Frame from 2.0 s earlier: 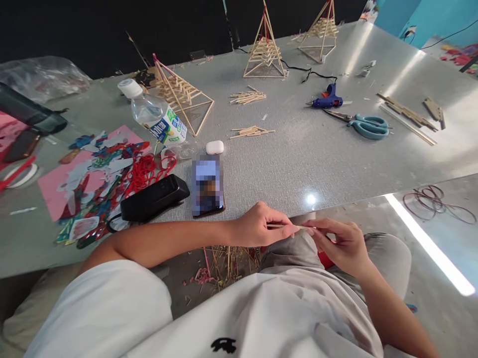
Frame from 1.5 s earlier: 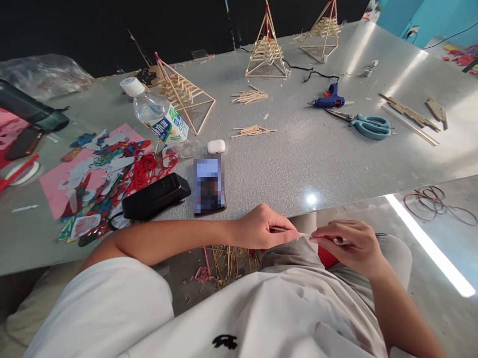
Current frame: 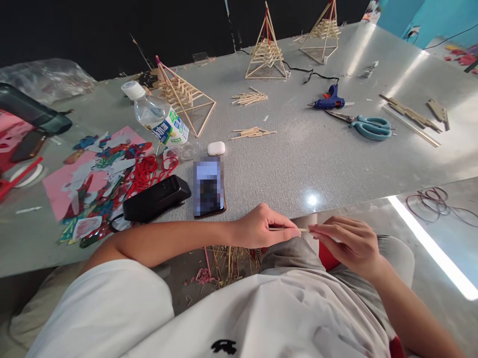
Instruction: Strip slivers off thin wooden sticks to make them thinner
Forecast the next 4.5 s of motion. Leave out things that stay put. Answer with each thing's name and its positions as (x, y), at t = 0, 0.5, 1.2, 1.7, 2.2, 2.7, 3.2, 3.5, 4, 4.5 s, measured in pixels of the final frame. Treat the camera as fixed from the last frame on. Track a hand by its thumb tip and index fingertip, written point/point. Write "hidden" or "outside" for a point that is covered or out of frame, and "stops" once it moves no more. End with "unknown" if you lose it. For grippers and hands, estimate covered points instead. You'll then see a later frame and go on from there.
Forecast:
thin wooden stick: (297, 230) (298, 235) (297, 232) (299, 234) (297, 230) (298, 235) (299, 237) (298, 233) (300, 221) (305, 221)
left hand: (298, 235)/(297, 242) (297, 238)/(296, 244) (297, 235)/(297, 242) (298, 239)/(296, 244) (295, 233)/(300, 238) (298, 241)/(300, 241) (298, 242)/(298, 243) (297, 236)/(297, 242) (294, 227)/(296, 237) (294, 226)/(297, 233)
right hand: (316, 231)/(310, 230) (313, 237)/(317, 240) (322, 233)/(309, 226) (314, 236)/(315, 239) (319, 232)/(306, 228) (311, 237)/(311, 241) (311, 238)/(315, 246) (318, 238)/(313, 242) (322, 218)/(318, 223) (338, 216)/(328, 216)

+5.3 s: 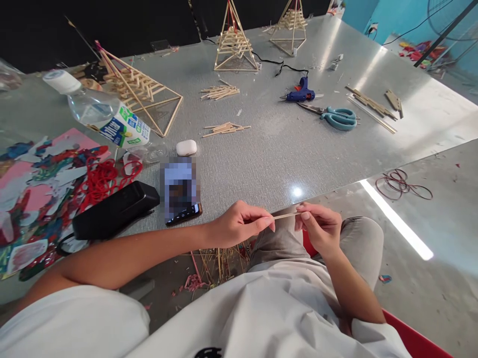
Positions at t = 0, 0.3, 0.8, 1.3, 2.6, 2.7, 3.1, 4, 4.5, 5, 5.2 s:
thin wooden stick: (279, 217) (277, 216) (273, 217) (277, 217) (288, 219) (294, 215) (291, 220) (295, 217) (274, 223) (273, 226) (274, 228)
left hand: (274, 222)/(271, 235) (269, 220)/(282, 228) (273, 226)/(269, 237) (276, 222)/(274, 237) (269, 237)/(288, 230) (272, 240)/(289, 239) (281, 255)/(264, 261) (277, 231)/(276, 247) (276, 227)/(283, 235) (275, 227)/(280, 241) (275, 230)/(282, 241)
right hand: (302, 213)/(295, 211) (301, 210)/(293, 204) (298, 210)/(289, 206) (300, 211)/(293, 208) (312, 204)/(307, 206) (319, 201)/(312, 203) (316, 203)/(311, 207) (323, 206)/(316, 214) (297, 221)/(293, 220) (298, 224)/(297, 228) (296, 220)/(292, 226)

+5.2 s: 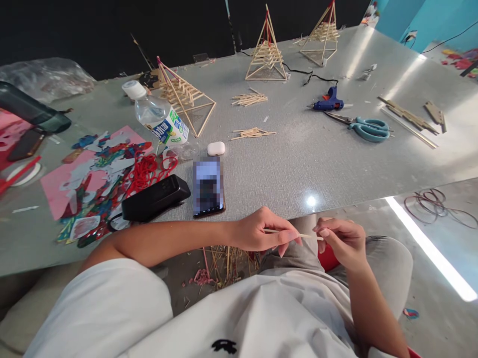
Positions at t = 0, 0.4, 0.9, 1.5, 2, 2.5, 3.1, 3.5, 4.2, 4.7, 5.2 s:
right hand: (318, 230)/(313, 235) (319, 234)/(321, 241) (319, 230)/(314, 237) (317, 233)/(317, 232) (313, 240)/(319, 242) (314, 246)/(318, 250) (319, 244)/(319, 249) (323, 241)/(314, 237) (320, 244)/(315, 247) stops

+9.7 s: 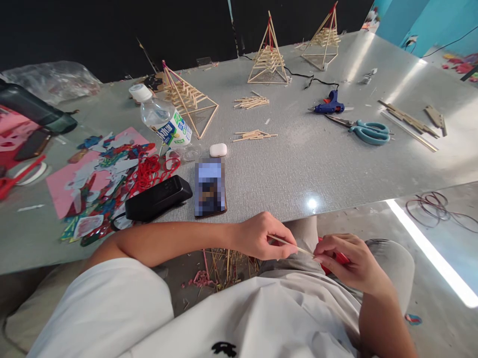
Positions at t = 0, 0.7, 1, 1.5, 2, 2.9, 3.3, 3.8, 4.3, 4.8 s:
thin wooden stick: (294, 247) (293, 247) (294, 246) (294, 246) (296, 239) (295, 239) (296, 239) (295, 240) (297, 236) (295, 233)
left hand: (295, 251)/(293, 256) (297, 252)/(293, 257) (297, 251)/(293, 256) (297, 252)/(292, 258) (299, 245)/(297, 252) (299, 244)/(296, 252) (299, 244)/(296, 252) (298, 245)/(296, 254) (297, 239)/(301, 249) (297, 236)/(302, 243)
right hand: (315, 254)/(318, 259) (315, 253)/(318, 259) (314, 253)/(315, 257) (314, 254)/(318, 260) (319, 244)/(322, 252) (317, 241)/(319, 248) (317, 241)/(320, 249) (318, 244)/(322, 252) (321, 243)/(316, 244) (316, 235)/(316, 238)

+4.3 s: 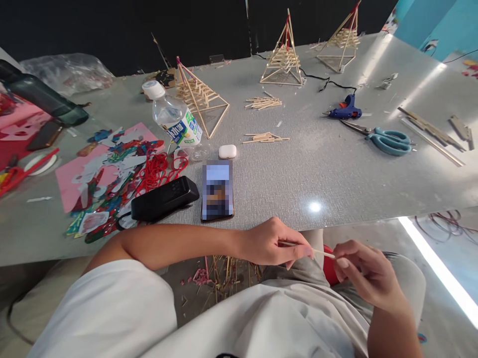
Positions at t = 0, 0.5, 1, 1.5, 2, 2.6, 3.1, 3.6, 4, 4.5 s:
thin wooden stick: (308, 250) (306, 246) (304, 240) (306, 243) (304, 229) (295, 208) (297, 209) stops
left hand: (310, 254)/(312, 264) (309, 251)/(314, 258) (309, 246)/(317, 252) (309, 249)/(320, 247) (305, 234)/(316, 230) (303, 211)/(312, 208) (302, 211)/(311, 208) (302, 211)/(311, 209) (304, 213)/(312, 210) (305, 214)/(311, 212)
right hand: (334, 259)/(329, 260) (328, 250)/(329, 253) (337, 253)/(327, 255) (330, 251)/(328, 255) (331, 228)/(326, 237) (312, 201)/(319, 217) (316, 206)/(312, 213) (317, 207)/(314, 215) (318, 206)/(312, 214) (315, 209)/(312, 205)

